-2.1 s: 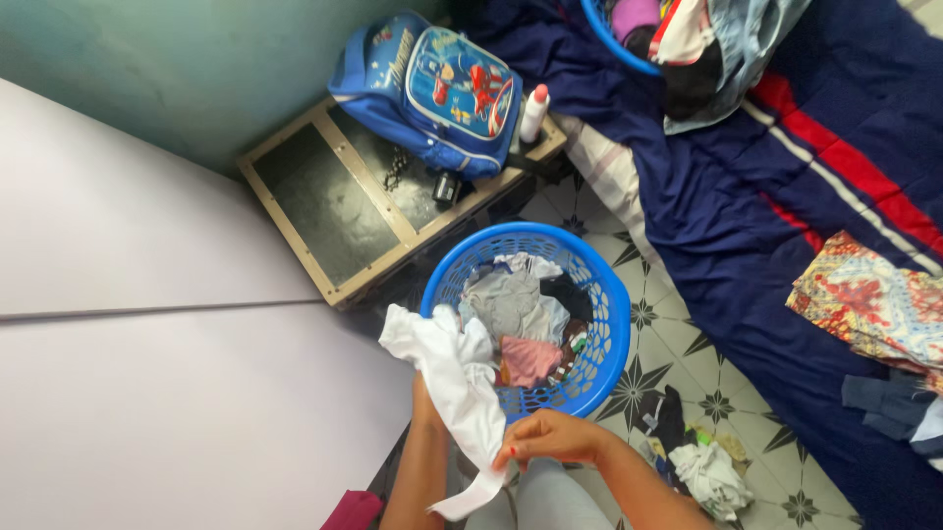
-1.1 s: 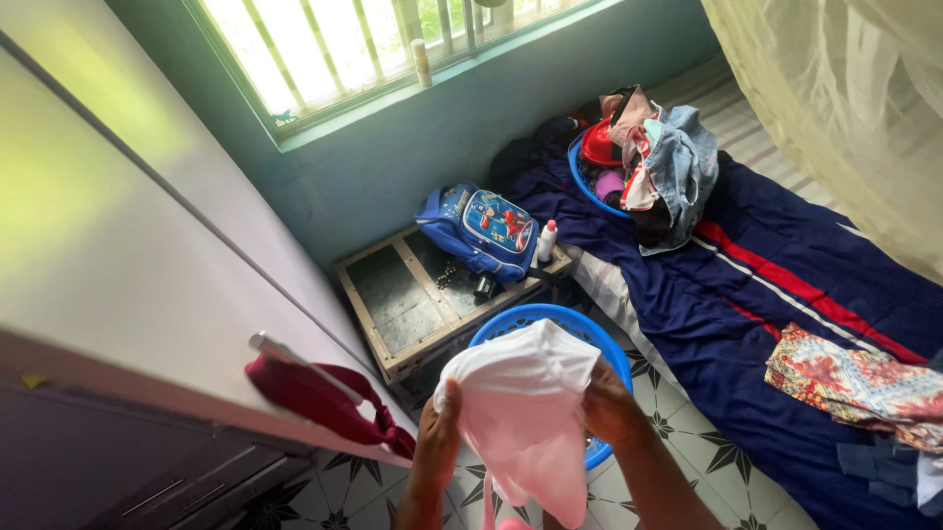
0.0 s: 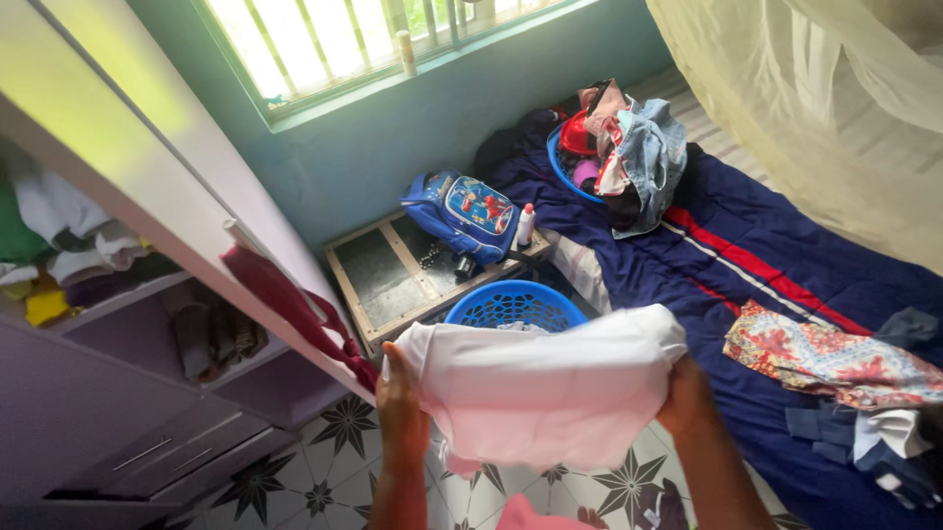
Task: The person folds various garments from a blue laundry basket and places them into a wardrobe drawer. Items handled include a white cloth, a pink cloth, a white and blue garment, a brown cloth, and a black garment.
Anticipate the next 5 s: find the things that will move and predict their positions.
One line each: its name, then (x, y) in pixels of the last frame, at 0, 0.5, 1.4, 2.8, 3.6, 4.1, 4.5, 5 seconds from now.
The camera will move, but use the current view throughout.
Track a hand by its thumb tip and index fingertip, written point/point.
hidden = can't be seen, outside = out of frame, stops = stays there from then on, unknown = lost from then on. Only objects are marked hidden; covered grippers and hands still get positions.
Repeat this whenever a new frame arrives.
white cloth: (539, 386) (534, 336) (543, 368) (575, 358) (562, 387) (558, 360) (537, 348) (544, 372)
left hand: (399, 360)/(405, 342) (349, 355)/(381, 336) (422, 366)/(430, 362) (411, 372)/(411, 367) (549, 357)/(538, 336) (497, 357)/(497, 339) (537, 342)/(522, 311) (526, 327)/(522, 310)
right hand: (660, 335)/(645, 329) (721, 247)/(701, 247) (638, 277)/(630, 284) (717, 301)/(725, 291) (582, 361)/(572, 317) (598, 327)/(595, 318) (559, 314)/(542, 305) (544, 331)/(536, 314)

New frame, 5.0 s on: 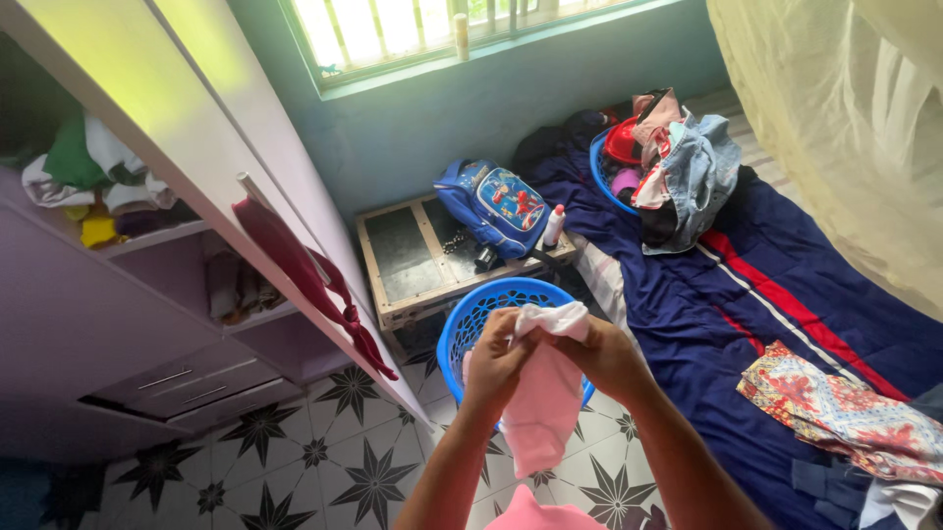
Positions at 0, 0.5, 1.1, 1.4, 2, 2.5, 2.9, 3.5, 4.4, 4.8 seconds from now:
white cloth: (542, 380) (512, 352) (476, 352) (497, 348) (493, 356) (363, 386) (238, 462) (118, 515) (293, 349) (286, 325)
left hand: (534, 331)/(534, 315) (460, 356)/(519, 343) (419, 361)/(480, 329) (447, 359)/(507, 332) (432, 386)/(489, 348) (327, 420)/(376, 375) (244, 468)/(263, 441) (148, 508)/(155, 503) (221, 471)/(236, 470) (249, 459)/(263, 456)
right hand: (552, 340)/(548, 322) (513, 386)/(522, 369) (485, 386)/(499, 374) (507, 413)/(502, 378) (499, 381)/(492, 368) (393, 431)/(372, 392) (284, 459)/(276, 435) (153, 509)/(151, 471) (303, 342)/(312, 333) (310, 378)/(314, 374)

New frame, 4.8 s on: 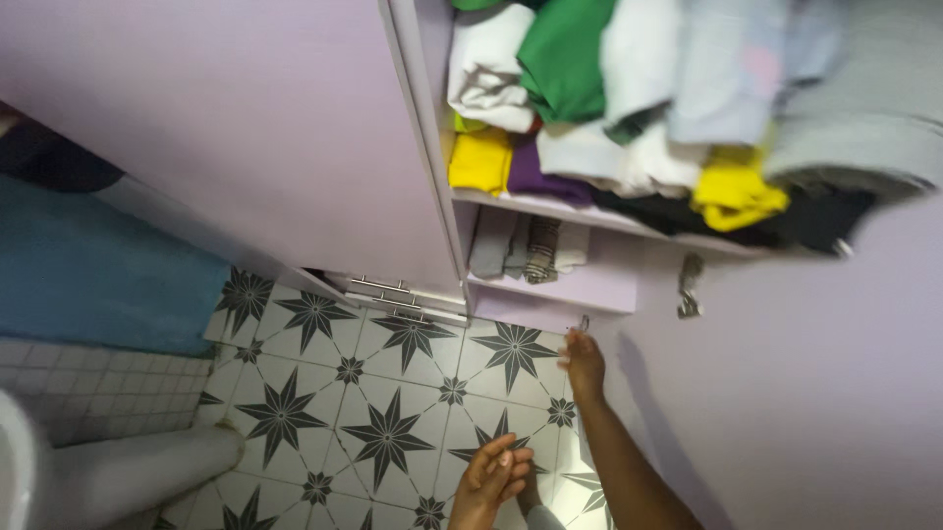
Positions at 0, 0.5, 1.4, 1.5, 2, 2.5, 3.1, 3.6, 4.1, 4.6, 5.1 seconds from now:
pink garment with orange trim: (776, 527) (776, 527) (776, 527) (776, 527) (767, 504) (799, 482) outside outside outside outside outside
left hand: (508, 455)/(512, 441) (595, 528)/(605, 496) outside outside (840, 523)/(827, 513) (766, 488)/(749, 492) outside outside outside outside outside
right hand: (570, 337)/(572, 328) (615, 444)/(604, 426) outside outside (771, 511)/(764, 498) (798, 518)/(773, 502) outside outside outside outside outside

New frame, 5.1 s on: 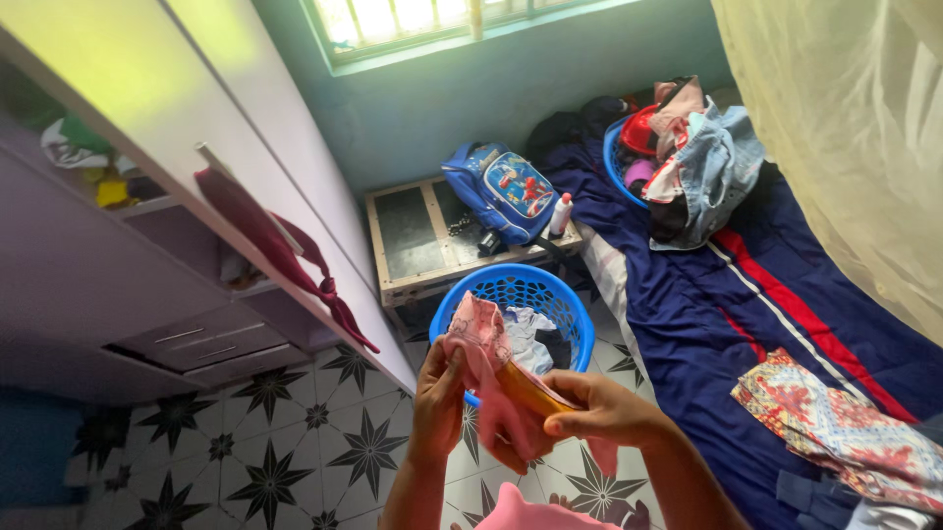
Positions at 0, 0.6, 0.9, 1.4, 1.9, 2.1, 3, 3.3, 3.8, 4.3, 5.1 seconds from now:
pink garment with orange trim: (504, 390) (509, 383) (516, 381) (525, 389) (500, 397) (492, 380) (549, 371) (555, 356) (568, 343) (591, 342) (548, 427)
left hand: (460, 349)/(471, 350) (490, 352)/(471, 338) (504, 373)/(508, 356) (496, 370)/(493, 361) (506, 341)/(497, 343) (517, 358)/(499, 325) (519, 408)/(524, 394) (475, 370)/(473, 359) (519, 360)/(541, 339) (533, 372)/(522, 326) (508, 386)/(534, 374)
right hand: (555, 412)/(532, 390) (522, 361)/(509, 340) (523, 367)/(515, 350) (560, 358)/(563, 349) (516, 355)/(514, 336) (525, 366)/(509, 319) (562, 307)/(555, 283) (616, 299)/(612, 277) (649, 253)/(644, 244) (635, 280)/(637, 264) (556, 338)/(549, 309)

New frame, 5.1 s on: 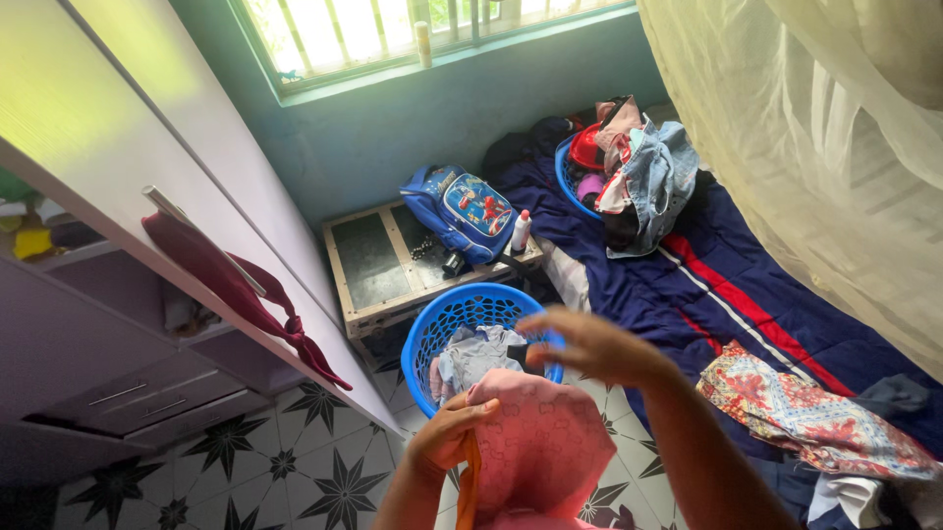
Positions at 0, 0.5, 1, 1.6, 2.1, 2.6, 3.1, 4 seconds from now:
pink garment with orange trim: (533, 442) (510, 378) (442, 387) (402, 385) (432, 380) (449, 360) (413, 398) (105, 503)
left hand: (490, 406)/(513, 392) (450, 344)/(450, 333) (434, 356)/(469, 341) (427, 356)/(469, 338) (426, 366)/(465, 346) (419, 372)/(455, 346) (391, 413)/(426, 376) (190, 500)/(245, 438)
right hand: (532, 351)/(522, 325) (519, 342)/(528, 336) (465, 392)/(476, 399) (438, 441)/(437, 409) (456, 406)/(460, 404) (471, 432)/(456, 388) (449, 415)/(442, 407) (298, 461)/(282, 446)

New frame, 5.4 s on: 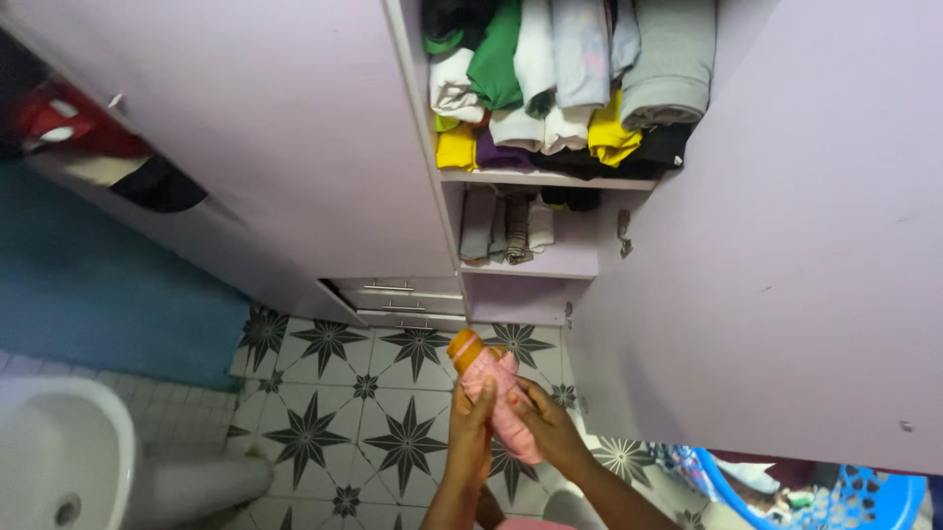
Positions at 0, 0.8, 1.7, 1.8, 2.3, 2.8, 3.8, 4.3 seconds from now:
pink garment with orange trim: (495, 395) (532, 311) (556, 234) (556, 234) (556, 234) hidden hidden hidden
grey-white and blue garment: (757, 422) (757, 422) (757, 422) (757, 422) (757, 422) (757, 422) (757, 422) (792, 410)
left hand: (489, 380)/(485, 359) (501, 368)/(480, 362) (512, 402)/(506, 391) (524, 397)/(521, 384) (662, 499)/(671, 482) outside (741, 466)/(734, 464) (750, 494)/(725, 455)
right hand: (513, 402)/(511, 378) (545, 347)/(562, 335) (546, 349)/(556, 338) (552, 372)/(556, 358) (613, 462)/(605, 439) outside/(873, 526) (736, 468)/(741, 456) (761, 476)/(741, 468)

